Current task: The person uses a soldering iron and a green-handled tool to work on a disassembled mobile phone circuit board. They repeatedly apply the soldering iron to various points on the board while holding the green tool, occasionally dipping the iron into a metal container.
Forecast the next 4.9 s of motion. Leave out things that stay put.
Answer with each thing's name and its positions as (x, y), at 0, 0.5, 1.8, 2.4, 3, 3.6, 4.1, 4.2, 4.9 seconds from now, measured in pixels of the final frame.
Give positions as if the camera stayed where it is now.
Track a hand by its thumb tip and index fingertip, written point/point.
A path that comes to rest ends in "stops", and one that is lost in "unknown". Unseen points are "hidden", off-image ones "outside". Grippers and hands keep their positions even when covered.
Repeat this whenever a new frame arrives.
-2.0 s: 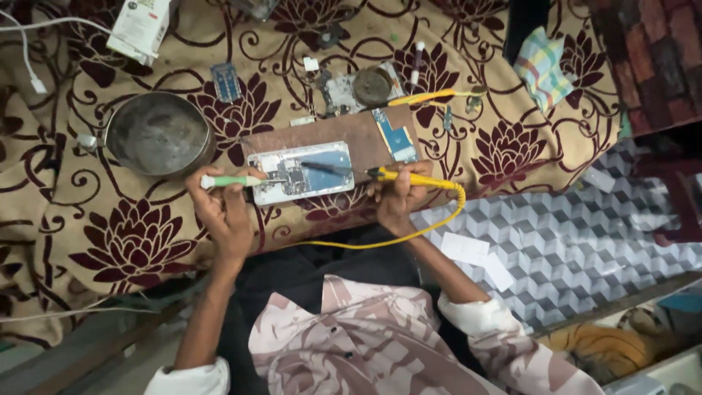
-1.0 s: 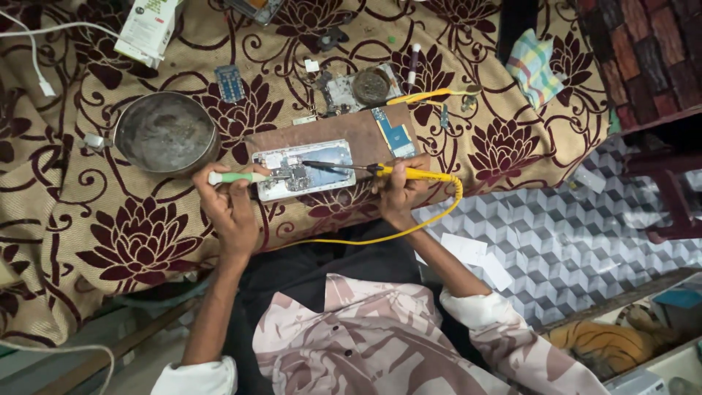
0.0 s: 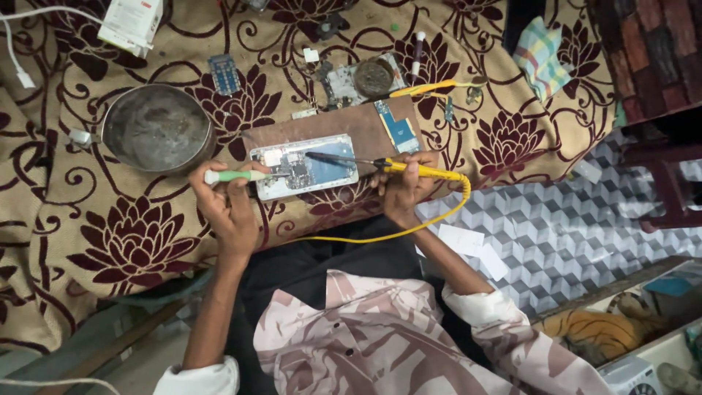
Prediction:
yellow soldering iron: (393, 166) (393, 167) (391, 167) (392, 167) (393, 164) (391, 165) (391, 162) (395, 156) (434, 89)
right hand: (414, 165)/(411, 161) (416, 165)/(416, 162) (409, 166)/(408, 165) (413, 166)/(411, 163) (415, 163)/(410, 161) (411, 162)/(409, 159) (411, 159)/(409, 157) (415, 156)/(411, 154) (443, 80)/(445, 87)

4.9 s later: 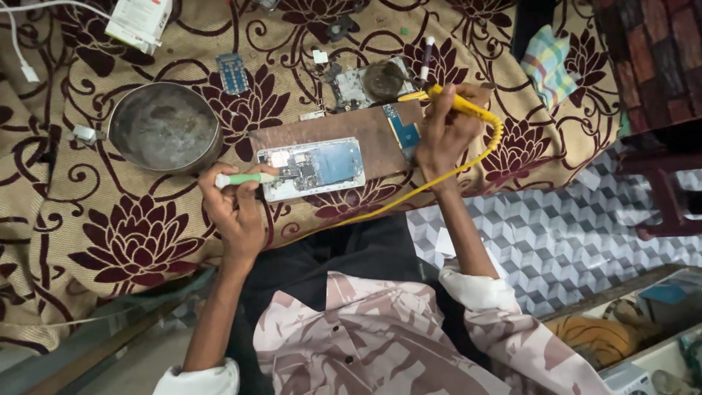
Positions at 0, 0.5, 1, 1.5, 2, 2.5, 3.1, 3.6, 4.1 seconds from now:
yellow soldering iron: (441, 95) (448, 93) (444, 78) (451, 74) (443, 74) (453, 78) (415, 48) (383, 42) (400, 39)
plaid cloth: (548, 67) (548, 67) (548, 67) (548, 67) (548, 67) (548, 67) (548, 67) (562, 69) (613, 84)
left hand: (250, 180)/(237, 171) (248, 180)/(237, 171) (242, 181)/(230, 173) (234, 195)/(251, 188) (241, 201)/(254, 184) (251, 162)/(262, 153) (440, 39)/(444, 26) (406, 22)/(419, 22) (432, 32)/(437, 10)
right hand: (450, 87)/(452, 94) (464, 74)/(464, 86) (448, 66)/(450, 75) (455, 60)/(455, 66) (451, 61)/(451, 69) (439, 64)/(445, 72) (413, 84)/(444, 47) (553, 88)/(573, 69) (526, 17)/(557, 22)

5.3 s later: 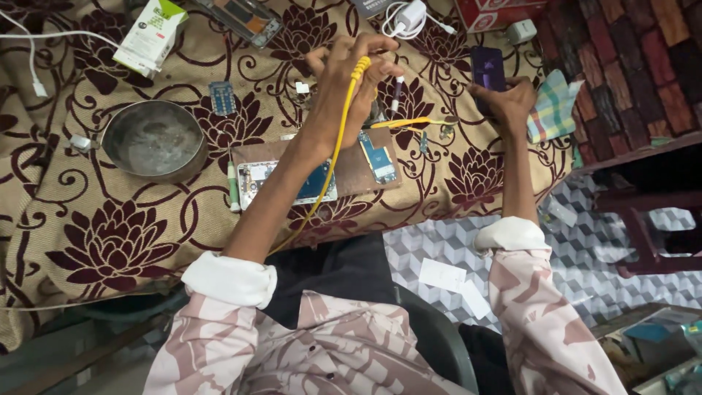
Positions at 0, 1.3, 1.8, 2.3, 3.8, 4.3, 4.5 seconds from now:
yellow soldering iron: (360, 70) (396, 168) (395, 136) (384, 166) (380, 172) stops
slim black smartphone: (488, 72) (483, 88) stops
left hand: (388, 64)/(395, 45) (439, 205)/(503, 199) (272, 242)/(276, 218) (241, 227)/(236, 194) (253, 226)/(226, 194) (266, 240)/(230, 193) (266, 251)/(230, 195)
right hand: (472, 87)/(502, 85) (383, 203)/(384, 185) (405, 144)/(406, 132) (425, 170)/(398, 166) (420, 175)/(399, 168) stops

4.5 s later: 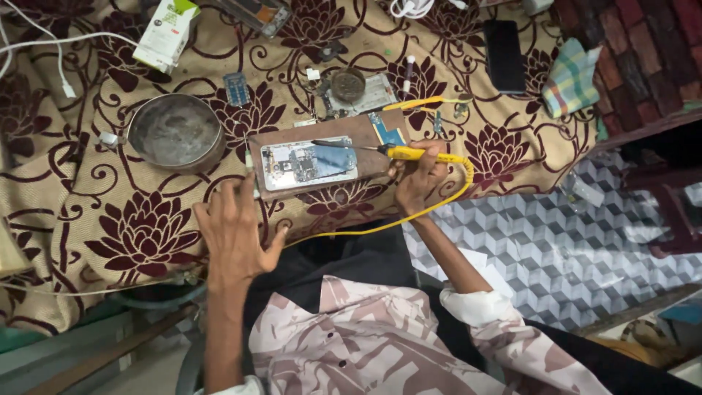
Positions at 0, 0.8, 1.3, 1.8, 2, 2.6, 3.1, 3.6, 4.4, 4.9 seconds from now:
yellow soldering iron: (397, 153) (398, 146) (393, 146) (393, 154) (392, 155) (387, 157) stops
green-handled screwdriver: (251, 170) (251, 170) (219, 176) (266, 167) (260, 166) (252, 183) (252, 185) (253, 192) (252, 188) (247, 185)
left hand: (284, 227)/(247, 172) (255, 203)/(247, 172) (221, 182)/(215, 176) (252, 168)/(266, 160) (249, 165)/(261, 157) (238, 185)/(252, 176) (243, 188)/(252, 179) (247, 192)/(250, 183) (246, 185)/(250, 183) (233, 184)/(239, 181)
right hand: (436, 149)/(417, 146) (436, 142)/(413, 141) (432, 144)/(413, 143) (428, 151)/(409, 150) (428, 153)/(410, 152) (425, 151)/(407, 150) stops

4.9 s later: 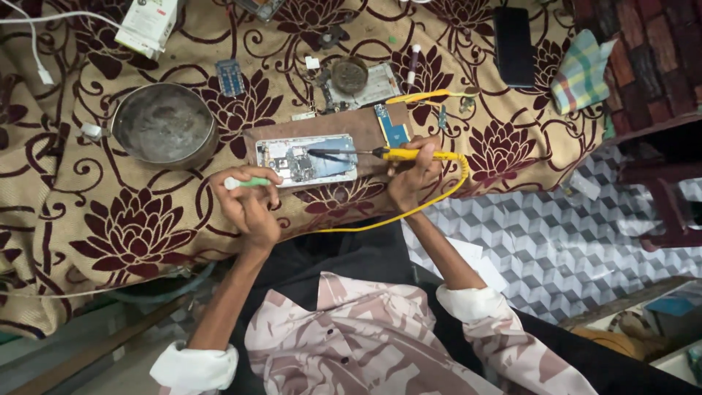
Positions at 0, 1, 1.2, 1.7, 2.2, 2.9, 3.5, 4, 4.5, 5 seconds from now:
yellow soldering iron: (393, 154) (394, 154) (395, 153) (396, 150) (393, 150) (392, 146) (374, 136) (347, 121) (357, 118) (362, 114)
green-handled screwdriver: (250, 182) (254, 189) (257, 188) (257, 188) (257, 189) (256, 186) (256, 190) (266, 194) (250, 173) (258, 179)
left hand: (236, 182)/(242, 179) (242, 187)/(250, 182) (247, 187)/(253, 184) (247, 185)/(253, 182) (247, 191)/(255, 185) (246, 191)/(254, 183) (246, 195)/(254, 183) (260, 199)/(264, 190) (242, 177)/(251, 156) (256, 185)/(254, 166)
right hand: (433, 146)/(412, 148) (434, 148)/(413, 146) (434, 145)/(414, 148) (438, 142)/(417, 144) (431, 140)/(415, 146) (431, 135)/(412, 143) (402, 112)/(397, 130) (352, 97)/(354, 112) (355, 103)/(370, 112) (352, 101)/(361, 109)

